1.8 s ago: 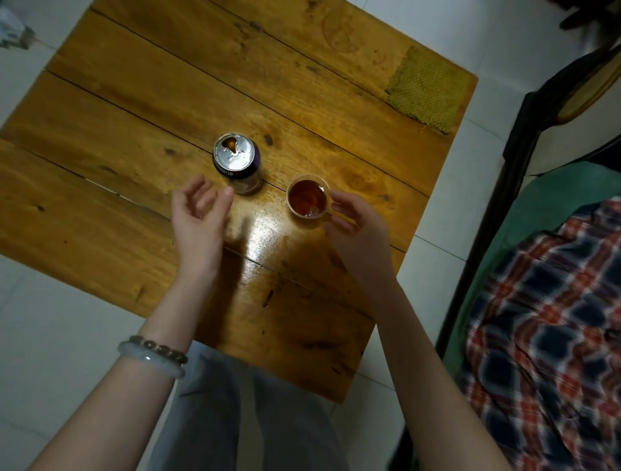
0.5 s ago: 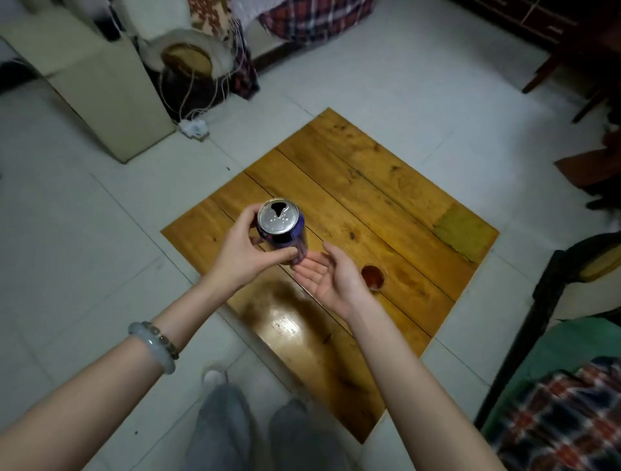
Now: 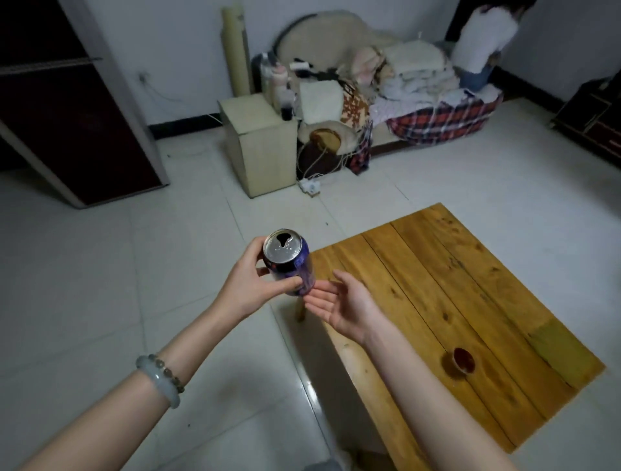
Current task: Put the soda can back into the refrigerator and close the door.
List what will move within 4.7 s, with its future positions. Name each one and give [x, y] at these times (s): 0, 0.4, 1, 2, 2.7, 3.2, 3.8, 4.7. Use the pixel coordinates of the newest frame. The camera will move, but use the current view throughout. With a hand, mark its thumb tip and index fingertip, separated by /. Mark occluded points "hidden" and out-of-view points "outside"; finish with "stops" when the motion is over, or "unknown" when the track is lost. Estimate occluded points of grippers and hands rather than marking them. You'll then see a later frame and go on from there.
blue soda can: [289, 262] [26, 290] outside outside outside outside outside outside
dark red upper refrigerator door: [34, 29] [34, 29] [34, 29] [34, 29] [34, 29] [34, 29] [34, 29] outside
left hand: [303, 282]/[286, 244] [62, 307]/[26, 265] outside outside outside outside outside outside
right hand: [329, 273]/[307, 286] [126, 285]/[99, 310] outside outside outside outside outside outside

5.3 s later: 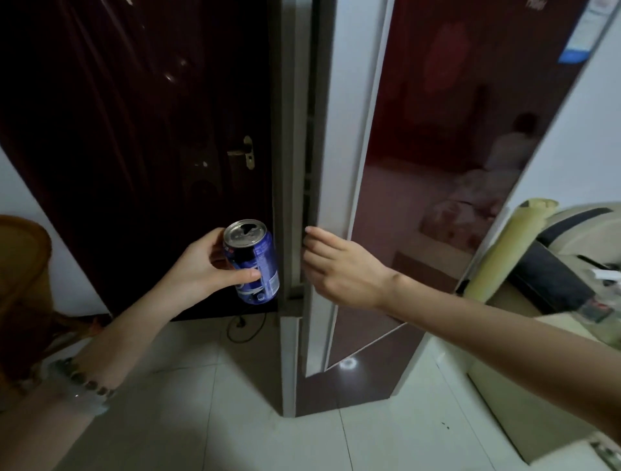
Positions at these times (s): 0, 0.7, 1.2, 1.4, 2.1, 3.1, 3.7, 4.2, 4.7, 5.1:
blue soda can: [251, 261] [485, 459] outside outside outside outside outside outside stops
dark red upper refrigerator door: [441, 165] [516, 235] outside outside outside outside outside outside outside outside
left hand: [266, 282]/[252, 240] outside/[466, 384] outside outside outside outside outside outside outside outside
right hand: [313, 263]/[314, 258] [569, 438]/[537, 402] outside outside outside outside outside outside outside outside

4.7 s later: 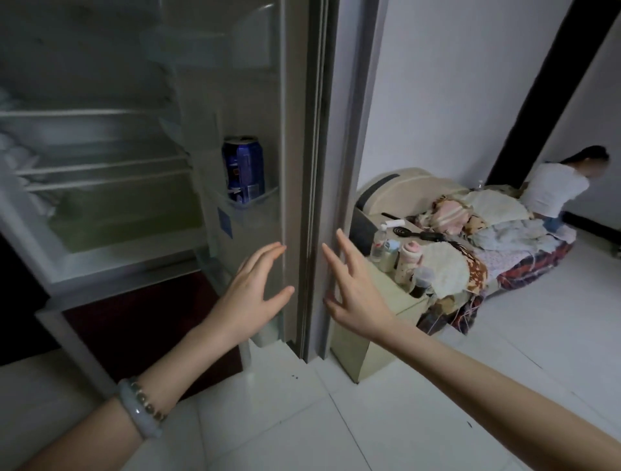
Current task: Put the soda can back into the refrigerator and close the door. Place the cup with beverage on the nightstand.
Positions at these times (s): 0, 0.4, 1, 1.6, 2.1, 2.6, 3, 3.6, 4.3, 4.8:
dark red upper refrigerator door: [272, 155] [232, 186] [56, 147] [22, 131] [20, 113] [19, 115] [13, 116] [9, 129] [9, 129] hidden
left hand: [294, 283]/[288, 239] [247, 324]/[228, 271] [41, 311]/[18, 272] outside outside outside outside outside outside outside
right hand: [326, 295]/[326, 242] [263, 315]/[271, 247] [97, 317]/[48, 272] [30, 265]/outside [21, 229]/outside [19, 223]/outside [5, 211]/outside outside outside outside

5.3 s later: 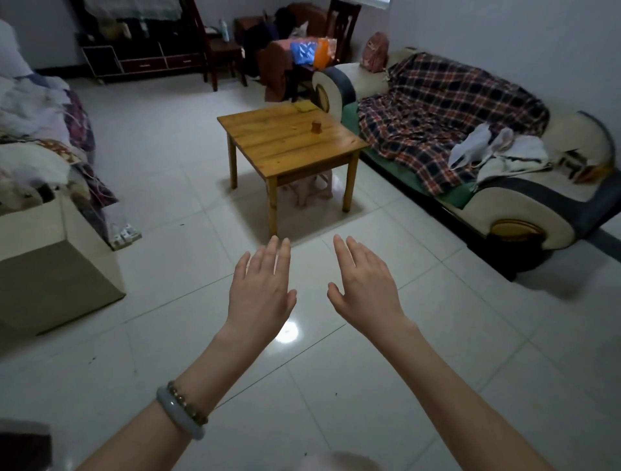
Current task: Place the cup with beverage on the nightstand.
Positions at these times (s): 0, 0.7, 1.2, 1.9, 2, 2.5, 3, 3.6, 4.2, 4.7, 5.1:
small clear plastic cup: [316, 127] [316, 127] [316, 127] [316, 127] [316, 127] [316, 127] [316, 127] [316, 128] [315, 113] [303, 80] [292, 66]
left hand: [292, 297]/[280, 245] [356, 175]/[350, 140] [357, 130]/[353, 105] [354, 99]/[344, 82] [351, 98]/[341, 81] [330, 82]/[321, 69] [323, 88]/[313, 83] [323, 127]/[312, 123] [321, 112]/[312, 106] [313, 79]/[300, 74] [304, 62]/[290, 60]
right hand: [332, 290]/[340, 242] [371, 173]/[379, 144] [372, 125]/[379, 102] [366, 94]/[365, 78] [363, 93]/[361, 78] [343, 75]/[340, 63] [333, 85]/[329, 78] [327, 127]/[320, 126] [325, 115]/[318, 113] [315, 78]/[306, 72] [303, 70]/[294, 61]

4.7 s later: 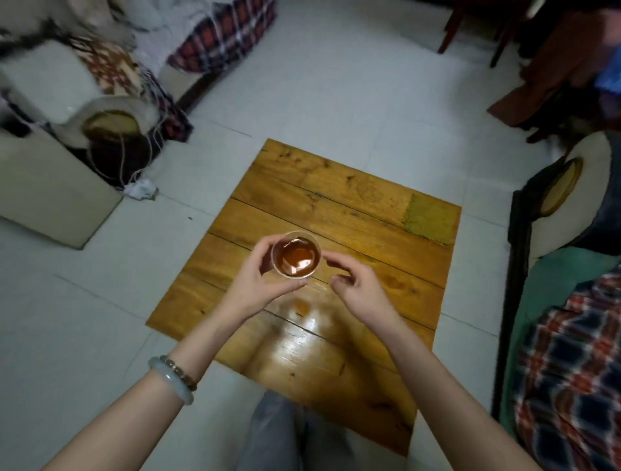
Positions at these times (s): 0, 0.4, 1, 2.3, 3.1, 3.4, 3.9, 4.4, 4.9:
small clear plastic cup: [296, 256] [94, 289] outside outside outside outside outside outside outside
left hand: [305, 286]/[293, 242] [119, 318]/[85, 270] outside outside outside outside outside outside outside
right hand: [332, 279]/[314, 250] [178, 300]/[127, 271] outside outside outside outside outside outside outside

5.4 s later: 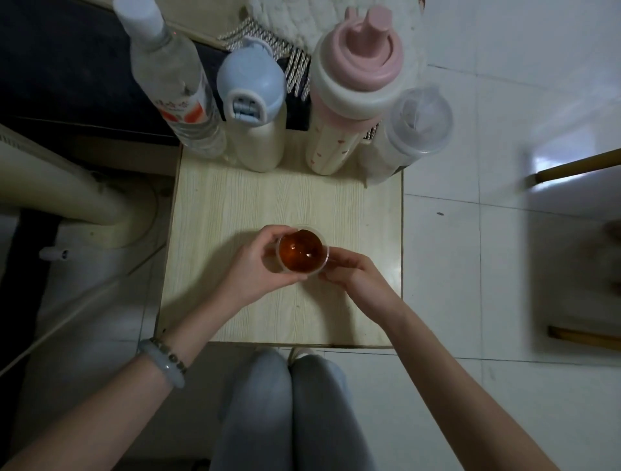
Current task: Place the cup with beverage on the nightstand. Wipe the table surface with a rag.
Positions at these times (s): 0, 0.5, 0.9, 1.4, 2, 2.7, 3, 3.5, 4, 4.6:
left hand: [306, 278]/[297, 231] [291, 284]/[277, 199] unknown
right hand: [327, 275]/[311, 252] [376, 291]/[363, 241] unknown

